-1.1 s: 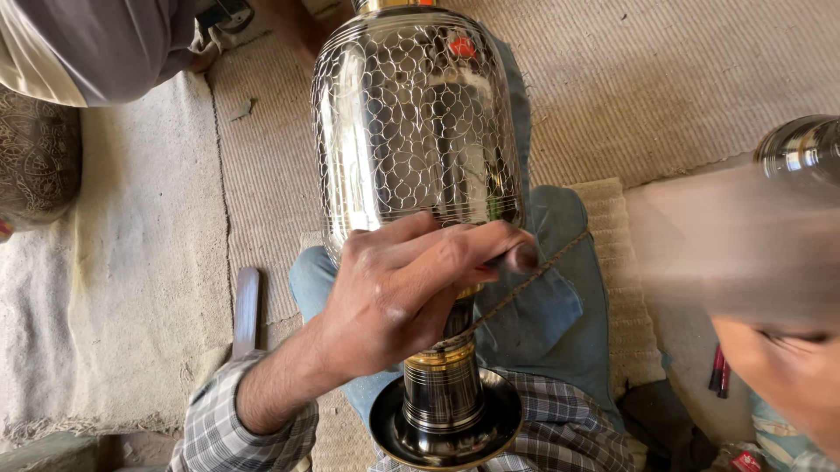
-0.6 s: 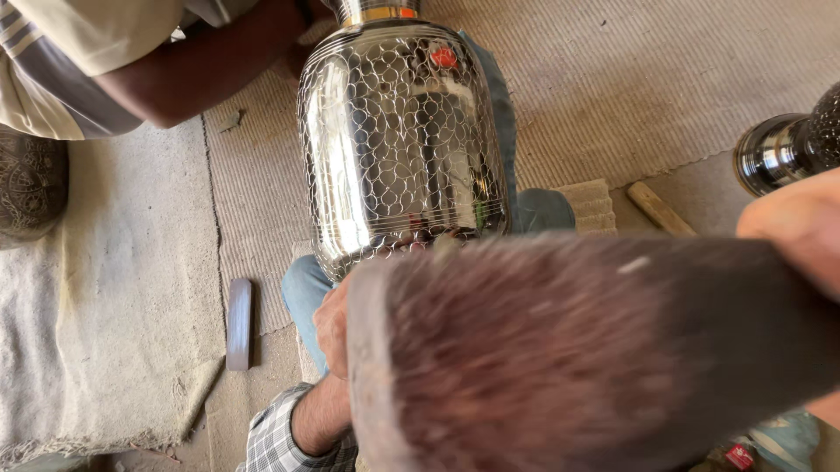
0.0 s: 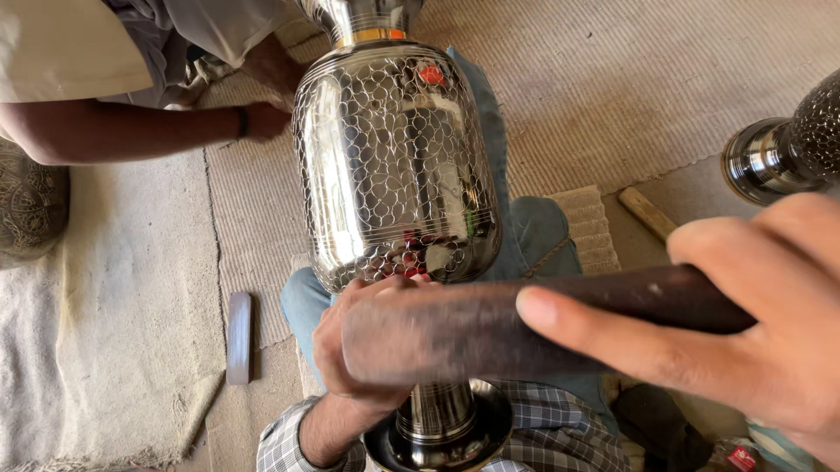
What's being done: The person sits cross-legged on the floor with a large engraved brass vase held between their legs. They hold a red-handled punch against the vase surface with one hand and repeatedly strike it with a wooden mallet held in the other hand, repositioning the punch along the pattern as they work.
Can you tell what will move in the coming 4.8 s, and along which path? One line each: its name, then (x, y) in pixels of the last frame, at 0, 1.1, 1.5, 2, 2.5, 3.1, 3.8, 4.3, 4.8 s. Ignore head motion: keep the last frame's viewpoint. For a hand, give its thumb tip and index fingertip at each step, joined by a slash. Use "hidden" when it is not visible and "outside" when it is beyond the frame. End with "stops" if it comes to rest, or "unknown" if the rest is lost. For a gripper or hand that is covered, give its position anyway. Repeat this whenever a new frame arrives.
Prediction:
red-handled metal punch: hidden (489, 265) (533, 281) (432, 329) (250, 424) (342, 196) (523, 166) (516, 159) (481, 146)
dark wooden mallet: (538, 328) (696, 236) (745, 292) (714, 366) (632, 350) (655, 340) (650, 249) (647, 181) (646, 147)
large honeycomb-engraved brass vase: (396, 170) (396, 170) (396, 170) (396, 170) (396, 170) (391, 166) (380, 157) stops
left hand: (444, 315)/(391, 284) (477, 280)/(497, 240) (473, 270)/(539, 257) (419, 362)/(463, 374) (254, 455)/(229, 469) (365, 221)/(347, 173) (507, 209)/(556, 128) (503, 198)/(544, 114) (474, 191)/(493, 93)
right hand: (658, 322)/(544, 305) (679, 288)/(685, 231) (666, 305)/(672, 294) (593, 346)/(621, 348) (553, 322)/(651, 308) (529, 338)/(531, 330) (594, 305)/(637, 262) (619, 250)/(652, 193) (651, 229)/(654, 149)

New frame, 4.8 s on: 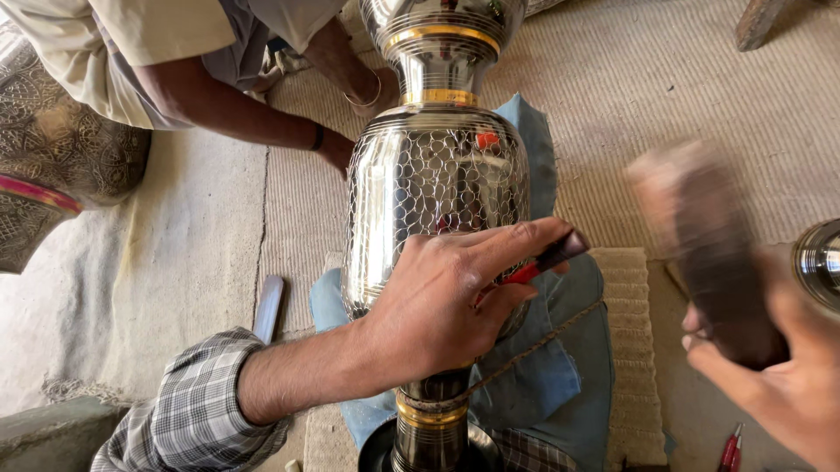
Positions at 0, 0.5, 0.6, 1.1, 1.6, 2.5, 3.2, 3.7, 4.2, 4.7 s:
red-handled metal punch: (538, 262) (572, 307) (574, 312) (571, 344) (554, 269) (503, 258) (454, 287) (528, 288) (556, 323) (564, 349)
dark wooden mallet: (711, 260) (685, 341) (678, 352) (705, 393) (726, 357) (804, 263) (655, 207) (722, 270) (727, 335) (748, 431)
left hand: (521, 298)/(561, 220) (536, 331)/(609, 288) (545, 344)/(624, 302) (541, 365)/(630, 345) (533, 310)/(593, 251) (495, 289)/(507, 216) (468, 294)/(443, 263) (500, 309)/(536, 255) (529, 349)/(594, 298) (524, 365)/(605, 334)
right hand: (697, 343)/(720, 265) (635, 391)/(691, 336) (628, 398)/(686, 355) (626, 402)/(684, 385) (634, 371)/(703, 351) (733, 305)/(751, 296) (722, 255)/(727, 233) (737, 324)/(735, 291) (660, 379)/(721, 341) (645, 406)/(686, 387)

